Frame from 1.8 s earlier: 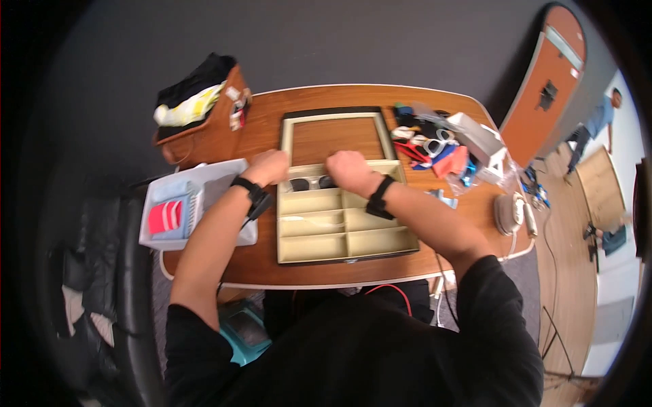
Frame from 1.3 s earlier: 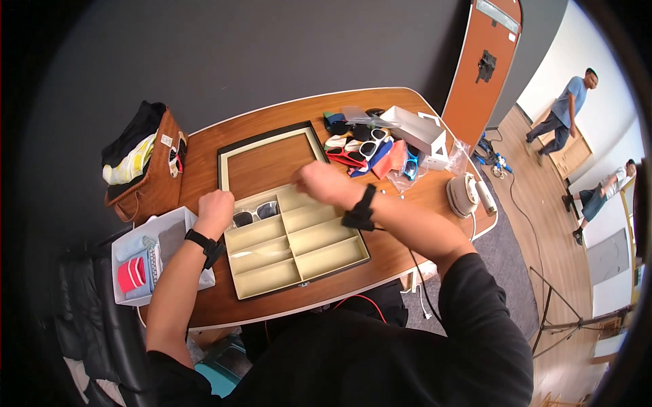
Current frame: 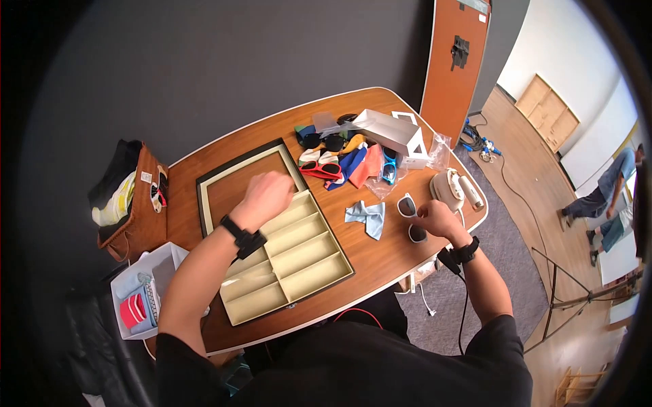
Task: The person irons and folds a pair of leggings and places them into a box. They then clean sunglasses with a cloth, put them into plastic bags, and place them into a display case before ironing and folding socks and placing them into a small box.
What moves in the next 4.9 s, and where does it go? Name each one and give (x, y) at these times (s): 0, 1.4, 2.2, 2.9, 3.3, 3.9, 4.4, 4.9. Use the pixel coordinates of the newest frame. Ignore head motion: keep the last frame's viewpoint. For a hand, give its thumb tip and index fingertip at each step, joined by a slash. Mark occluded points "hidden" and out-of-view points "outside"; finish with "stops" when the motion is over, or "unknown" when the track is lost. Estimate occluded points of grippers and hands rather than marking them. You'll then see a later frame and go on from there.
white-framed sunglasses: (413, 219) (427, 219) (427, 219) (372, 233) (295, 269) (268, 285) (276, 268) (246, 253)
light blue cleaning cloth: (367, 217) (414, 269) (430, 257) (390, 235) (306, 263) (282, 264) (302, 243) (321, 240)
clear plastic bag: (382, 185) (361, 209) stops
left hand: (287, 191)/(282, 192) (363, 199)/(366, 191) (409, 210)/(410, 209) (365, 232)/(369, 225) (286, 268)/(278, 244) (261, 275)/(252, 275) (248, 277)/(248, 276) (246, 268)/(246, 269)
right hand: (412, 220)/(419, 220) (410, 269)/(414, 272) (431, 264)/(428, 263) (383, 240)/(387, 229) (317, 269)/(328, 267) (297, 267)/(305, 268) (306, 237)/(306, 239) (318, 241)/(317, 236)

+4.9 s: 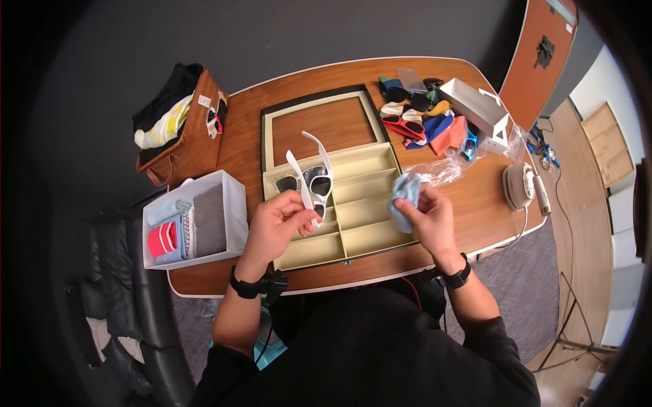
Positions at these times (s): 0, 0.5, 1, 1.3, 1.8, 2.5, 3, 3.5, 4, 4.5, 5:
white-framed sunglasses: (319, 195) (342, 192) (360, 200) (365, 200) (359, 193) (324, 188) (342, 206) (366, 225) (378, 268) (385, 276) (373, 290)
light blue cleaning cloth: (405, 198) (376, 191) (366, 231) (361, 224) (359, 217) (377, 190) (433, 167) (401, 198) (379, 211) (384, 219) (380, 227)
left hand: (314, 212)/(313, 212) (345, 212)/(346, 208) (356, 220)/(348, 211) (363, 226)/(356, 216) (358, 221)/(351, 208) (351, 228)/(356, 218) (333, 237)/(341, 226) (348, 255)/(348, 243) (358, 229)/(359, 223) (373, 228)/(377, 219) (366, 240)/(380, 221)
right hand: (397, 199)/(396, 193) (378, 198)/(377, 197) (372, 228)/(358, 215) (366, 217)/(363, 217) (363, 210)/(361, 213) (381, 182)/(375, 190) (435, 167)/(429, 171) (397, 199)/(400, 195) (384, 214)/(383, 212) (381, 223)/(381, 218) (378, 234)/(382, 228)

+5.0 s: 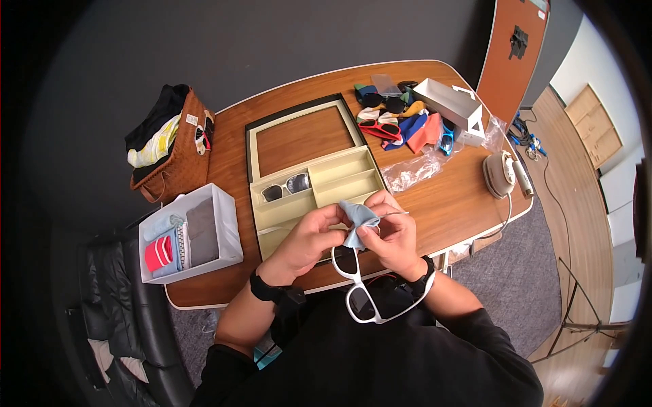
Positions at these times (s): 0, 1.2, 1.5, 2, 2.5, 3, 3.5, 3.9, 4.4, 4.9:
white-framed sunglasses: (357, 282) (364, 292) (372, 272) (346, 216) (344, 231) (349, 233) (347, 234) (351, 238) (353, 237) (352, 229)
light blue cleaning cloth: (358, 221) (391, 189) (375, 207) (372, 202) (344, 236) (347, 230) (353, 241) (356, 253) (354, 256) (355, 248)
left hand: (346, 235)/(359, 217) (349, 244)/(356, 246) (335, 231)/(345, 231) (326, 219)/(327, 217) (334, 229)/(334, 228) (334, 229)/(337, 230) (334, 230)/(339, 233) (323, 227)/(330, 231) (330, 229)/(338, 232) (315, 224)/(310, 217)
right hand: (356, 228)/(359, 222) (394, 189)/(387, 188) (382, 197)/(374, 197) (374, 216)/(378, 199) (344, 244)/(346, 230) (346, 250)/(351, 237) (348, 241)/(350, 235) (351, 251)/(354, 240) (341, 256)/(355, 241) (352, 254)/(352, 233)

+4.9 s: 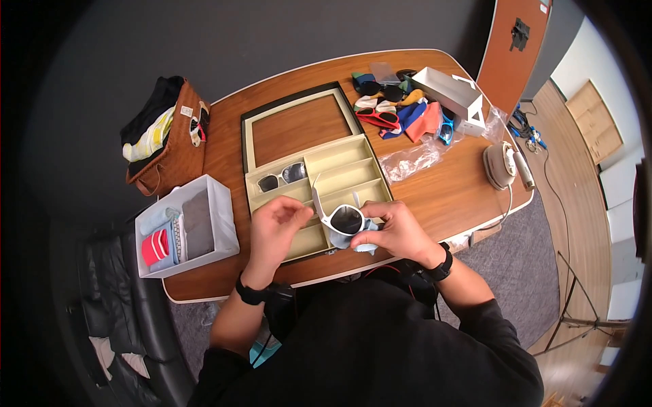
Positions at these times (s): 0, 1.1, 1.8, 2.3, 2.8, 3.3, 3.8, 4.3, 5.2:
white-framed sunglasses: (348, 220) (333, 208) (336, 212) (336, 210) (337, 209) (347, 243) (338, 229) (348, 220) (343, 216)
light blue cleaning cloth: (351, 239) (339, 187) (345, 192) (345, 189) (346, 189) (355, 229) (400, 124) (357, 200) (397, 195)
left hand: (311, 214)/(305, 207) (310, 219)/(308, 217) (324, 229)/(316, 232) (325, 231)/(317, 232) (324, 231)/(315, 230) (323, 266)/(334, 251) (308, 255)/(304, 244) (323, 243)/(319, 231) (316, 241)/(311, 233)
right hand: (349, 245)/(349, 223) (351, 231)/(348, 199) (359, 217)/(352, 203) (354, 208)/(360, 195) (357, 204)/(358, 196) (353, 237)/(343, 224) (418, 140)/(412, 127) (369, 227)/(358, 209) (399, 206)/(405, 186)

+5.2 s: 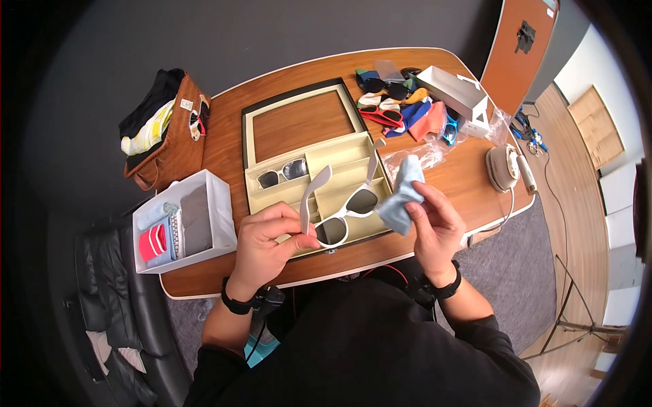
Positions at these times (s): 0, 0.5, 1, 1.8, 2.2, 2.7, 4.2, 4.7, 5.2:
white-framed sunglasses: (346, 216) (344, 222) (352, 223) (339, 236) (329, 218) (352, 214) (342, 251) (342, 243) (323, 236)
light blue cleaning cloth: (401, 195) (364, 206) (371, 202) (364, 221) (408, 213) hidden (447, 175) stops
left hand: (318, 241)/(313, 233) (317, 243)/(312, 235) (323, 246)/(317, 238) (304, 240)/(304, 237) (291, 228)/(292, 225) (309, 221)/(310, 215) (320, 267)/(328, 244) (339, 259)/(338, 235) (314, 247)/(311, 232)
right hand: (403, 207)/(410, 187) (371, 233)/(376, 200) (383, 225)/(371, 207) (378, 241)/(369, 221) (420, 218)/(415, 200) (426, 181)/(422, 166) (351, 250)/(350, 244) (348, 249)/(352, 234) (409, 177)/(410, 168)

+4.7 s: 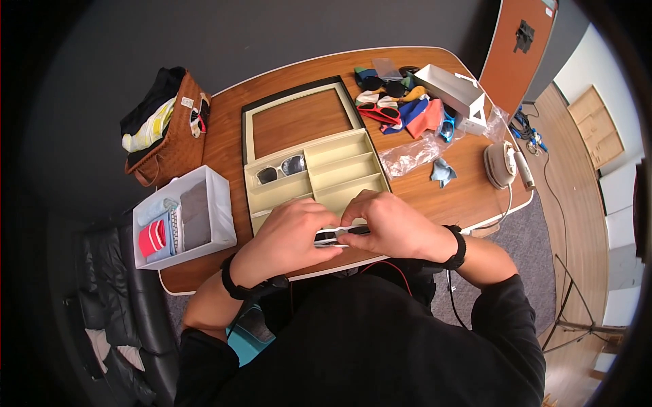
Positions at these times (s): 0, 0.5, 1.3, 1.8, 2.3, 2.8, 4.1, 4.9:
white-framed sunglasses: (338, 236) (320, 229) (301, 225) (316, 222) (354, 220) (330, 220) (351, 198) (353, 186)
clear plastic bag: (411, 157) (411, 157) (415, 149) (412, 155) (374, 170) (381, 174) (368, 157) (358, 175)
left hand: (336, 251)/(335, 228) (311, 239)/(308, 225) (295, 236)/(288, 222) (311, 235)/(302, 218) (350, 238)/(340, 224) (328, 233)/(318, 229) (341, 210)/(339, 194) (344, 226)/(331, 183)
right hand: (344, 241)/(348, 226) (405, 171)/(407, 163) (392, 167)/(397, 169) (401, 174)/(403, 174) (372, 207)/(369, 201) (360, 208)/(363, 206) (355, 183)/(350, 176) (352, 194)/(339, 193)

